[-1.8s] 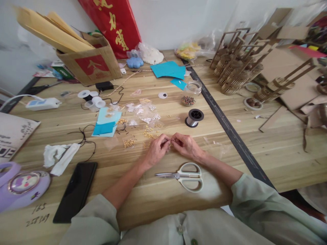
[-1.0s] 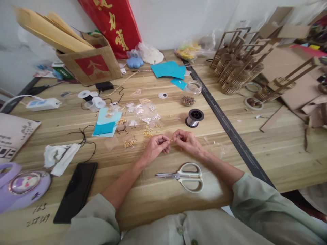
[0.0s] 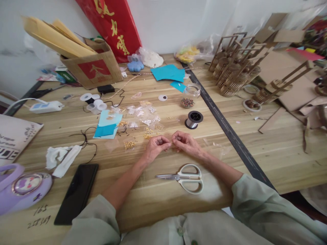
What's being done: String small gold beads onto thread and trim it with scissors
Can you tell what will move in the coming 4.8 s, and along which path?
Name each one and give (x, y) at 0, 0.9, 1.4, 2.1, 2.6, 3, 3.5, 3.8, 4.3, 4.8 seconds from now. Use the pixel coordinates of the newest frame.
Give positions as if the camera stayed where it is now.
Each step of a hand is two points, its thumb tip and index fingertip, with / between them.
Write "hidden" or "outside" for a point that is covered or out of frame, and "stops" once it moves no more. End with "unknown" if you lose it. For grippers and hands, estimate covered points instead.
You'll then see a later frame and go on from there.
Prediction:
clear thread with small gold beads: (172, 142) (167, 141) (167, 141) (167, 141) (166, 139) (167, 140) (167, 138) (166, 139) (167, 140) (169, 139)
left hand: (174, 145)/(170, 145) (167, 141)/(165, 141) (165, 143)/(165, 143) (169, 144)/(167, 144) (170, 141)/(165, 141) (170, 142)/(165, 139) (169, 140)/(167, 137) (168, 139)/(166, 137) (169, 140)/(166, 139) (170, 142)/(167, 137)
right hand: (172, 141)/(173, 142) (169, 143)/(168, 143) (169, 143)/(169, 145) (169, 143)/(167, 142) (170, 142)/(165, 139) (169, 142)/(169, 143) (170, 139)/(170, 140) (168, 141)/(168, 137) (166, 144)/(169, 142) (169, 140)/(172, 138)

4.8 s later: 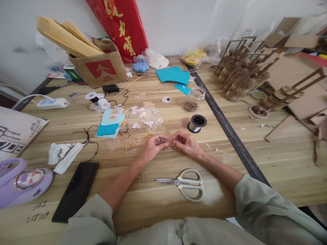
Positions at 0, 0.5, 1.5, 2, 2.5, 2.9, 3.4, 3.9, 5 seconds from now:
left hand: (172, 145)/(168, 140) (171, 144)/(169, 141) (171, 147)/(170, 144) (171, 144)/(169, 146) (172, 147)/(169, 148) (170, 144)/(166, 146) (172, 146)/(168, 148) (171, 144)/(168, 149) (168, 152)/(169, 151)
right hand: (171, 143)/(173, 142) (169, 149)/(169, 144) (173, 141)/(172, 140) (173, 140)/(173, 139) (173, 141)/(174, 141) (176, 142)/(174, 141) (178, 142)/(177, 143) (180, 141)/(177, 141) (178, 146)/(178, 148)

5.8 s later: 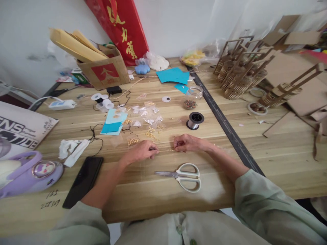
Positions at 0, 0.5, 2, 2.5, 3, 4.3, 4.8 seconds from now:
clear thread with small gold beads: (171, 149) (170, 151) (169, 150) (166, 152) (164, 152) (162, 151) (167, 148)
left hand: (159, 153)/(157, 155) (156, 156)/(154, 158) (150, 153)/(149, 156) (146, 154)/(145, 157) (141, 155)/(140, 158) (158, 148)/(160, 150) (166, 150)/(166, 152)
right hand: (176, 151)/(176, 150) (174, 152)/(176, 151) (183, 148)/(183, 150) (184, 147)/(183, 149) (185, 148)/(188, 151) (173, 149)/(172, 149) (172, 147)/(173, 148)

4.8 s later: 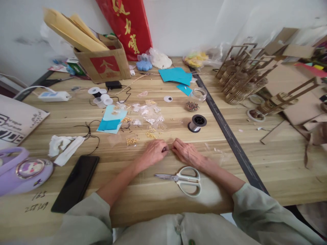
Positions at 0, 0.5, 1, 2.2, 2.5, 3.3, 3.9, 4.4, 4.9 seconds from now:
clear thread with small gold beads: (168, 150) (168, 150) (168, 151) (169, 151) (169, 150) (166, 154) (162, 153) stops
left hand: (167, 152)/(167, 154) (166, 152)/(166, 152) (165, 153)/(165, 154) (167, 153)/(165, 153) (168, 153)/(166, 153) (162, 150)/(165, 153) (149, 172)/(154, 155) (145, 172)/(148, 154) (143, 172)/(147, 156)
right hand: (174, 149)/(174, 150) (173, 150)/(174, 151) (174, 152)/(173, 153) (171, 152)/(170, 155) (173, 150)/(171, 151) (182, 158)/(174, 150) (177, 173)/(170, 154) stops

